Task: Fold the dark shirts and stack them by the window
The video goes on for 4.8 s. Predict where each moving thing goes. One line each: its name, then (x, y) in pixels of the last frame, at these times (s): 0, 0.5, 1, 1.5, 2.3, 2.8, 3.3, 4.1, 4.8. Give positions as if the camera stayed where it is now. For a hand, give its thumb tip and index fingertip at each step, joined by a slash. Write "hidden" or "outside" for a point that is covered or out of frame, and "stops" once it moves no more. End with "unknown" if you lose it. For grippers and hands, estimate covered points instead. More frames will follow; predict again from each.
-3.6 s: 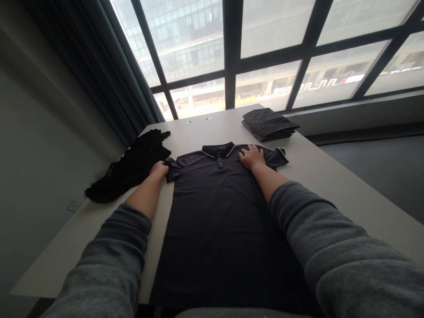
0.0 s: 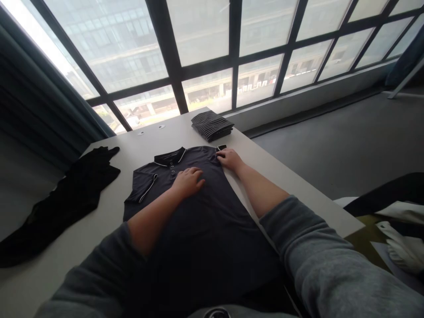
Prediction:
dark gray polo shirt with white trim: (195, 225) (199, 221) (198, 218) (197, 220) (200, 215) (199, 216) (191, 226) (181, 227) (181, 231)
left hand: (203, 181)/(203, 174) (221, 171)/(218, 164) (226, 176)/(226, 170) (211, 169)/(210, 164) (210, 156)/(208, 150) (205, 150)/(203, 146) (155, 238)/(158, 220) (126, 294)/(129, 266) (174, 271)/(173, 243)

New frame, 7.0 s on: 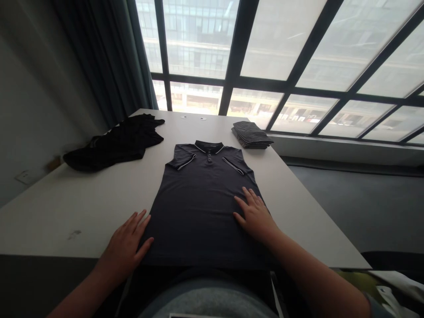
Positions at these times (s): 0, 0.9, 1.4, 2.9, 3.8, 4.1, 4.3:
dark gray polo shirt with white trim: (207, 201) (196, 201) (198, 202) (217, 201) (209, 200) (215, 197) (213, 198)
left hand: (150, 236)/(152, 218) (141, 248)/(143, 236) (143, 245)/(146, 246) (186, 266)/(185, 258) (175, 244)/(174, 248) (188, 235)/(194, 213) (183, 237)/(188, 213)

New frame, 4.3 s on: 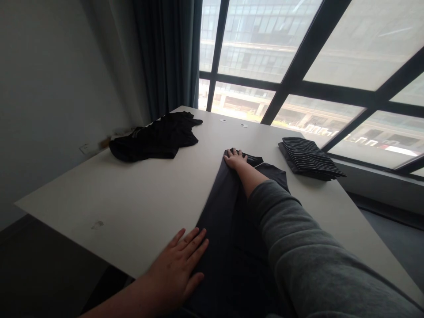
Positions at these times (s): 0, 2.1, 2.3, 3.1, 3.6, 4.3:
dark gray polo shirt with white trim: (242, 228) (244, 227) (249, 229) (239, 226) (233, 218) (234, 218)
left hand: (199, 273)/(211, 243) outside outside (228, 296)/(223, 301) (223, 311)/(223, 302) (230, 227)/(236, 207)
right hand: (224, 155)/(229, 149) (276, 179)/(277, 177) unknown

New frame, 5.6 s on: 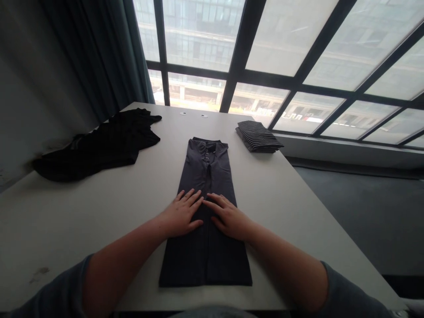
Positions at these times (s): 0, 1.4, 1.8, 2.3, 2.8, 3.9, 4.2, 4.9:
dark gray polo shirt with white trim: (207, 203) (209, 208) (211, 210) (212, 199) (209, 194) (208, 192) (209, 212) (205, 218)
left hand: (200, 222)/(204, 199) (162, 262)/(178, 264) (174, 268)/(180, 267) (184, 211)/(183, 206) (188, 202)/(190, 193) (200, 218)/(201, 199) (198, 237)/(199, 217) (188, 160)/(182, 148)
right hand: (214, 217)/(203, 201) (240, 261)/(226, 249) (241, 272)/(233, 267) (241, 212)/(237, 210) (233, 204)/(229, 197) (220, 215)/(216, 198) (222, 238)/(216, 215) (219, 163)/(217, 159)

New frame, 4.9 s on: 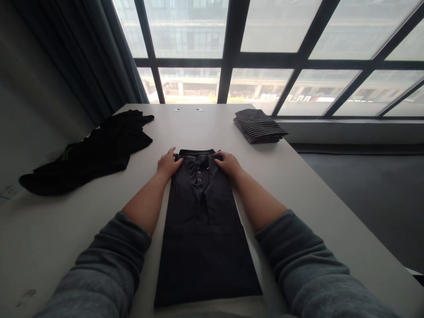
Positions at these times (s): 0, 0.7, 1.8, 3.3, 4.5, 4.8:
dark gray polo shirt with white trim: (204, 221) (205, 221) (205, 232) (205, 224) stops
left hand: (182, 160)/(176, 148) (189, 155)/(185, 152) (179, 199)/(182, 198) (179, 178)/(181, 171) (178, 179)/(179, 172) (198, 198)/(205, 187)
right hand: (215, 160)/(213, 156) (214, 156)/(214, 147) (232, 193)/(222, 192) (220, 179)/(225, 170) (234, 177)/(234, 177) (227, 194)/(226, 193)

